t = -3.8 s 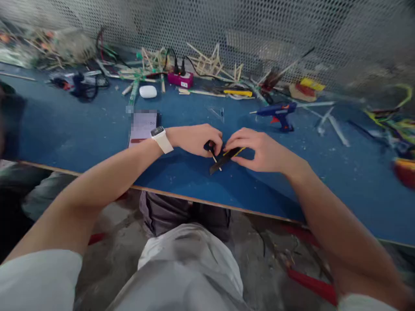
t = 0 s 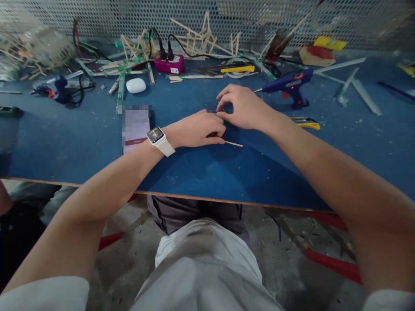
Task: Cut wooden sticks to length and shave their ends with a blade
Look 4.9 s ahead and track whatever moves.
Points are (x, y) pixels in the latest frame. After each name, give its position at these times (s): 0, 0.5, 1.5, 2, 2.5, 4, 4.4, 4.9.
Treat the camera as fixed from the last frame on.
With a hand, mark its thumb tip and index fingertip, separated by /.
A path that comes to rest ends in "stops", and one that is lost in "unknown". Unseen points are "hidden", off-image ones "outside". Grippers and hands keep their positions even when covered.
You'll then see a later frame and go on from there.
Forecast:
short wooden stick: (233, 143) (235, 144) (225, 134) (228, 134) (224, 143) (224, 142) (226, 142) (228, 141)
clear plastic set square: (217, 111) (219, 112) (228, 147) (232, 149) stops
white earbud case: (136, 86) (136, 86) (136, 86) (136, 86) (136, 86) (136, 86) (136, 85) (184, 76)
left hand: (223, 141)/(209, 142) (225, 144)/(213, 145) (216, 127)/(219, 132) (218, 132)/(222, 138) (219, 137)/(221, 144) (183, 96)/(192, 102) (152, 90)/(139, 82) (180, 73)/(180, 79)
right hand: (215, 113)/(216, 114) (219, 123)/(215, 111) (236, 148)/(233, 148) (230, 139)/(230, 135) (230, 144)/(224, 143) (232, 144)/(221, 147) (230, 142)/(223, 141) (209, 101)/(209, 74)

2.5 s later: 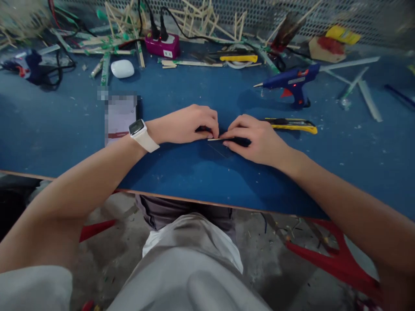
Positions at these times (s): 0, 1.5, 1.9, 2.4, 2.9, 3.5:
white earbud case: (122, 68) (122, 68) (123, 66) (175, 58) (190, 77) (187, 93)
left hand: (212, 133)/(214, 140) (176, 84)/(187, 90) (141, 73)/(128, 63) (171, 55)/(172, 63) (197, 70)/(192, 84) (195, 74)/(193, 92)
right hand: (223, 140)/(217, 139) (224, 141)/(213, 144) (223, 138)/(216, 138) (201, 92)/(204, 58) (192, 88)/(192, 85) (188, 91)/(189, 91)

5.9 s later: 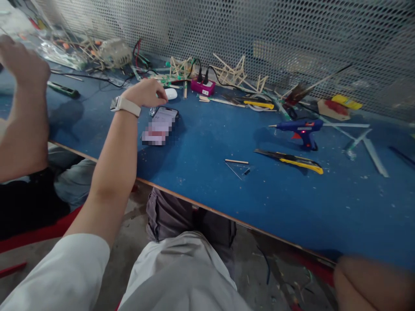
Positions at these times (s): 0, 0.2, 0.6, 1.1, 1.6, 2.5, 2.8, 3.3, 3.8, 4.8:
short wooden stick: (237, 162) (237, 162) (237, 162) (237, 162) (237, 161) (245, 161) stops
left hand: (170, 106)/(165, 100) (169, 108)/(163, 103) (163, 107)/(165, 109) (163, 107)/(165, 111) (172, 106)/(166, 103) (237, 160)/(234, 163) stops

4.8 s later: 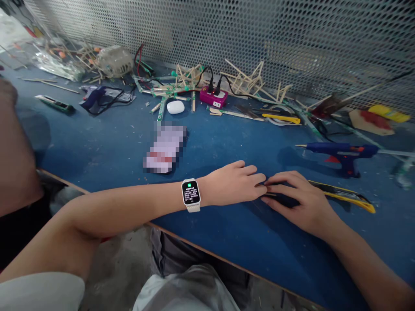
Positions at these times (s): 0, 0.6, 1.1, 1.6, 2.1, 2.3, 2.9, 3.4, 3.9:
short wooden stick: (270, 194) (266, 193) (260, 191) stops
clear green plastic strip: (161, 109) (161, 109) (161, 109) (159, 105) (140, 89) stops
left hand: (258, 188)/(248, 189) (251, 172)/(247, 177) (172, 115)/(163, 111) (166, 103)/(162, 93) (181, 124)/(173, 122) (181, 126)/(174, 124) (175, 124)/(174, 124) stops

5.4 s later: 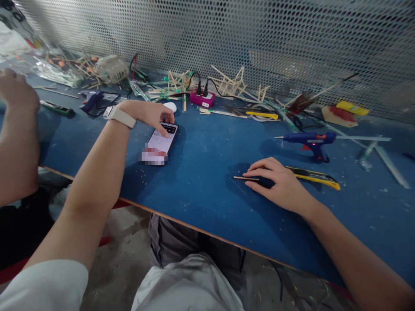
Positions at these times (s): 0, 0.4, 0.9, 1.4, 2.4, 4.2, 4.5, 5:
short wooden stick: (246, 178) (243, 177) (233, 185) (227, 191) (224, 189) (231, 189) (229, 189) (234, 191)
yellow and black utility knife: (312, 176) (312, 176) (312, 176) (312, 176) (312, 176) (302, 172) (267, 179) (254, 163)
left hand: (170, 140)/(169, 126) (210, 136)/(209, 138) (230, 180)/(233, 186) (231, 187)/(232, 189) (231, 185)/(229, 187) (228, 188)/(223, 190) (228, 188)/(223, 190) (233, 190)/(227, 192)
right hand: (245, 180)/(241, 177) (243, 178)/(240, 178) (235, 185)/(233, 188) (229, 190)/(225, 190) (228, 188)/(223, 188) (285, 179)/(278, 170) (255, 184)/(244, 185) (239, 176)/(238, 180)

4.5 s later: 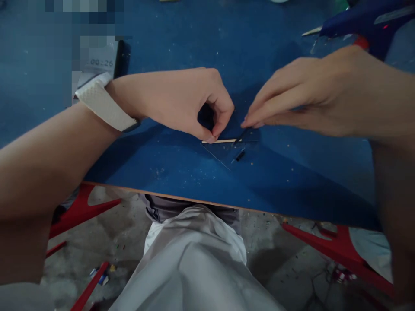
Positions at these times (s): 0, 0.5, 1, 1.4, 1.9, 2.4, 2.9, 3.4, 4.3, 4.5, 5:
short wooden stick: (220, 141) (227, 142) (229, 143) (229, 143) (228, 143) (229, 142) (235, 141) (235, 141) (231, 148) stops
yellow and black utility knife: (285, 111) (262, 88) (258, 80) (255, 73) (232, 77) (230, 71) (225, 65) (220, 58) (223, 64) (223, 63) (221, 59)
left hand: (218, 140)/(212, 143) (225, 141)/(217, 146) (235, 141)/(222, 149) (226, 140)/(219, 150) (217, 139)/(215, 147) (224, 135)/(220, 147) (227, 138)/(226, 149) (230, 139)/(228, 147) (227, 143)/(223, 152) (224, 145)/(223, 154) (230, 143)/(226, 149)
right hand: (262, 124)/(242, 131) (235, 118)/(234, 125) unknown

